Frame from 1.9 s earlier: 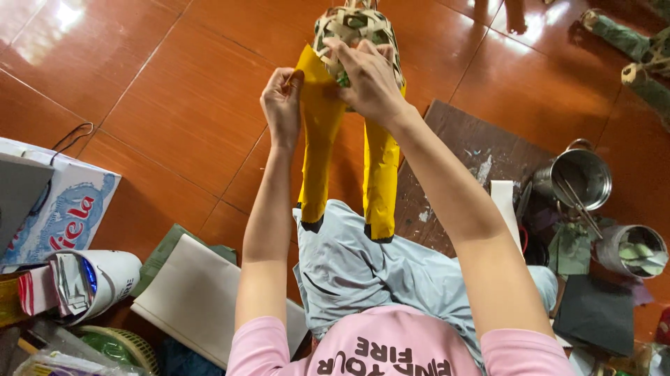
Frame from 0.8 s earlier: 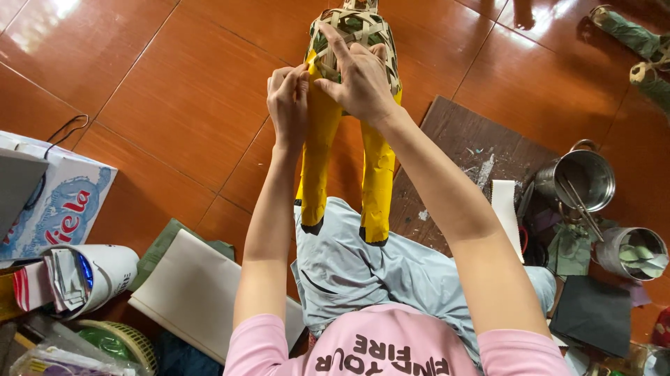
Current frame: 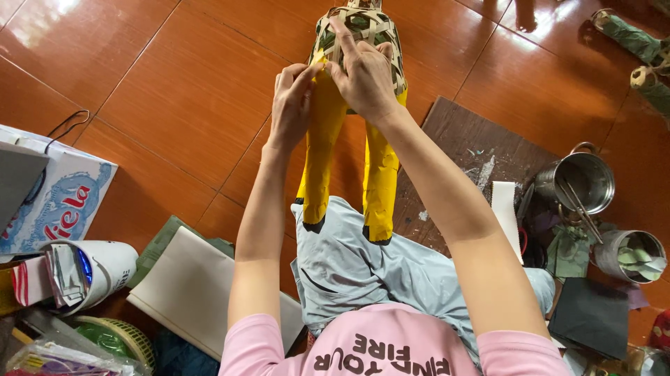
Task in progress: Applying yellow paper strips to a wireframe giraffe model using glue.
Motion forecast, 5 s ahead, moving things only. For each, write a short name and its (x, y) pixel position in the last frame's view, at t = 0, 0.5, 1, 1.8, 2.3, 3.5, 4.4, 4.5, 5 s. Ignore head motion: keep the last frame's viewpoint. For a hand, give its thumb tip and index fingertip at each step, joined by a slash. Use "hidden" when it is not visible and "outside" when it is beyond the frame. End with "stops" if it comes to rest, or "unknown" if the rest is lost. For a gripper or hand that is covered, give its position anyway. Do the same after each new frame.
left hand: (310, 85)/(317, 64) (316, 76)/(314, 75) (310, 71)/(307, 68) (304, 144)/(282, 120) (323, 205)/(309, 159) (304, 194)/(290, 156) (442, 281)/(448, 263) (450, 282)/(455, 263) (429, 259)/(431, 255)
right hand: (329, 64)/(337, 14) (335, 64)/(336, 17) (333, 60)/(332, 12) (383, 106)/(382, 76) (371, 226)/(383, 179) (422, 133)/(439, 110) (515, 239)/(517, 237) (503, 242)/(512, 240) (489, 229)/(495, 223)

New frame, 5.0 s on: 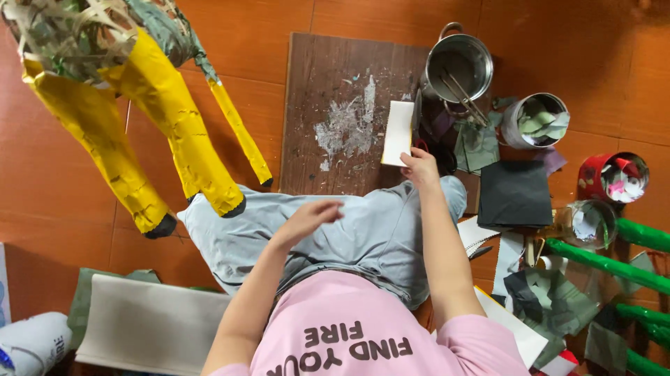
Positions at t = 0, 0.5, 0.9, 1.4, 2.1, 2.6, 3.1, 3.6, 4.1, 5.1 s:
stack of yellow and white paper strips: (398, 134) (356, 171) (354, 170) (356, 170) (364, 178) stops
wooden glue brush: (462, 98) (462, 98) (462, 98) (451, 93) (434, 109) (323, 162) (320, 212) (345, 217) (307, 165) (444, 153)
yellow paper strip with white back: hidden hidden hidden hidden (317, 178) (322, 172) (316, 168) (317, 168) (318, 178) (335, 191)
left hand: (337, 214)/(343, 207) (337, 193)/(334, 177) (333, 195)/(331, 181) (330, 189)/(328, 179) (324, 198)/(324, 193) (325, 196)/(327, 188) (320, 195)/(328, 192) (316, 194)/(326, 192) (317, 203)/(326, 202) (314, 188)/(328, 191)
right hand: (402, 153)/(408, 144) (360, 187)/(357, 189) (378, 139)/(393, 124) (451, 126)/(450, 108) (436, 134)/(426, 136) (353, 178)/(343, 169) (357, 230)/(350, 222) (378, 238)/(370, 227) (331, 181)/(327, 175) (343, 191)/(343, 186)

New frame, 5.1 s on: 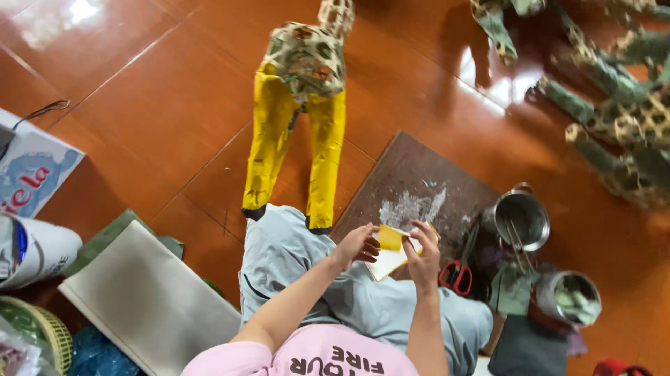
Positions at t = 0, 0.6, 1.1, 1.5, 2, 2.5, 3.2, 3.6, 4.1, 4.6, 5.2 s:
woven bamboo giraffe model with yellow legs: (300, 92) (300, 92) (300, 92) (300, 92) (300, 92) (309, 111) (309, 115) (307, 112) (303, 102) stops
stack of yellow and white paper strips: (392, 261) (392, 261) (392, 261) (392, 261) (392, 261) (392, 261) (392, 261) (392, 261) (392, 261) (408, 246) (406, 256)
yellow paper strip with white back: (393, 238) (346, 203) (311, 115) (311, 115) (311, 118) (308, 117) (308, 121) (305, 119) (301, 103) stops
left hand: (375, 227)/(382, 237) (311, 197)/(307, 189) (254, 102)/(266, 112) (259, 101)/(269, 110) (262, 104)/(270, 110) (257, 95)/(289, 106) (258, 97)/(282, 106) (257, 95)/(283, 104) (242, 188)/(253, 189) (357, 245)/(362, 246) (380, 260)/(380, 255)
right hand: (402, 240)/(404, 236) (391, 218)/(389, 209) (375, 120)/(367, 123) (370, 121)/(363, 126) (363, 123)/(357, 128) (357, 124)/(337, 123) (362, 132)/(371, 112) (353, 127)/(350, 106) (370, 231)/(373, 228) (392, 258)/(394, 257) (471, 251)/(472, 245)

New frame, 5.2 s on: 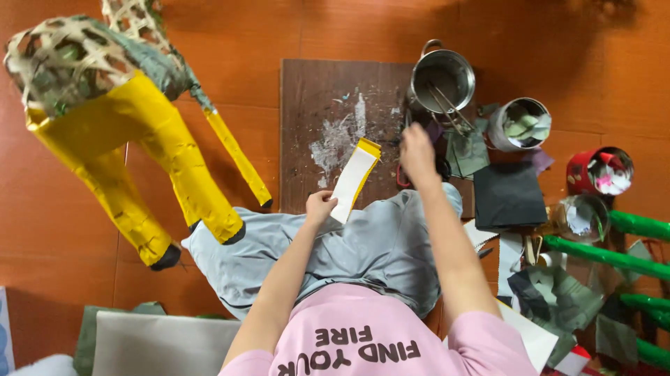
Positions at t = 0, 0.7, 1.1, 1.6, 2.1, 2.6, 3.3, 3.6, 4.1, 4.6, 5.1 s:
wooden glue brush: (445, 110) (416, 112) (413, 110) (325, 172) (316, 195) (329, 233) (307, 162) (353, 144) (429, 116) stops
yellow paper strip with white back: (351, 186) (340, 180) (295, 183) (309, 182) (308, 178) (311, 176) (311, 179) (311, 179) (313, 186) (294, 192) (187, 186)
left hand: (336, 199)/(334, 193) (319, 195)/(317, 189) (305, 202)/(308, 196) (316, 199)/(319, 197) (315, 206)/(318, 197) (308, 201)/(318, 196) (309, 203)/(319, 199) (309, 202)/(319, 198) (307, 203)/(319, 200) (299, 204)/(288, 193) (118, 224)/(102, 226)
right hand: (405, 141)/(404, 134) (418, 141)/(419, 132) (417, 139)/(404, 144) (347, 183)/(342, 175) (342, 208)/(335, 204) (355, 248)/(349, 242) (328, 184)/(319, 174) (357, 165)/(352, 160) (347, 201)/(339, 189) (310, 200)/(306, 192) (257, 157)/(251, 153)

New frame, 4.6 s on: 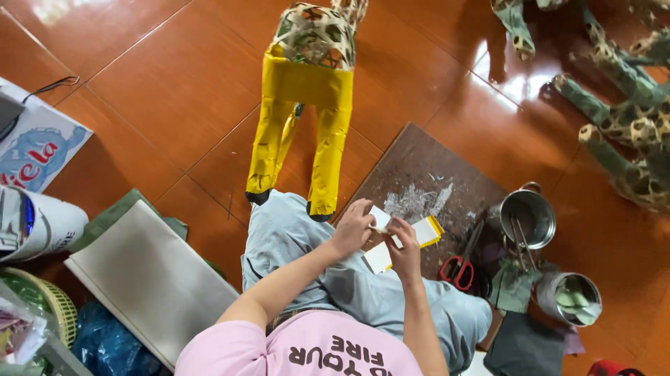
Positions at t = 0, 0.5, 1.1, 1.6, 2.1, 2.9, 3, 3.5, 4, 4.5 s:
woven bamboo giraffe model with yellow legs: (308, 79) (308, 79) (308, 79) (308, 79) (308, 79) (309, 100) (307, 99) (301, 99) (309, 82) (309, 82)
yellow paper strip with white back: (381, 220) (339, 161) (308, 66) (315, 72) (314, 77) (310, 84) (309, 82) (302, 82) (310, 67) (310, 67)
left hand: (377, 233)/(374, 218) (287, 150)/(282, 144) (246, 57)/(238, 20) (257, 68)/(266, 43) (260, 71)/(271, 51) (262, 78)/(279, 80) (257, 75)/(274, 74) (246, 72)/(262, 54) (227, 111)/(233, 110) (353, 241)/(355, 238)
right hand: (385, 236)/(387, 227) (384, 176)/(381, 171) (367, 77)/(357, 88) (364, 82)/(354, 94) (360, 87)/(350, 97) (356, 95)/(329, 97) (359, 99)/(334, 101) (351, 97)/(352, 79) (356, 169)/(358, 162) (382, 244)/(385, 245)

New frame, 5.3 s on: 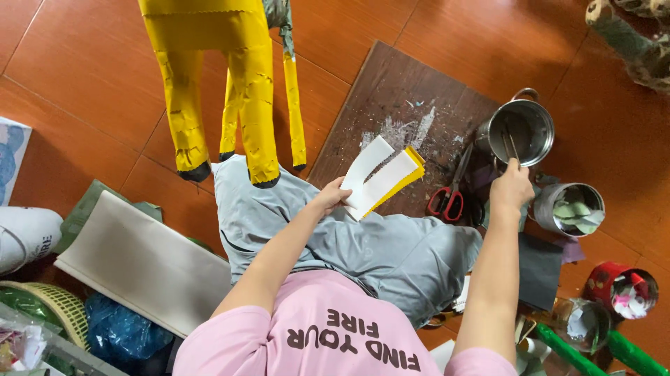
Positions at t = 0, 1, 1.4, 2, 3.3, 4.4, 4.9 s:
wooden glue brush: (510, 146) (427, 172) (375, 150) (378, 220) (502, 153) stops
yellow paper strip with white back: (365, 164) (363, 170) (362, 168) (362, 159) (382, 157) outside outside
left hand: (354, 190)/(355, 178) (356, 191)/(355, 183) (352, 193)/(356, 189) (346, 183)/(354, 186) (359, 150)/(372, 156) outside outside
right hand: (508, 174)/(513, 160) (432, 191)/(429, 185) (387, 184)/(383, 169) (391, 251)/(388, 237) (380, 174)/(380, 169) outside outside

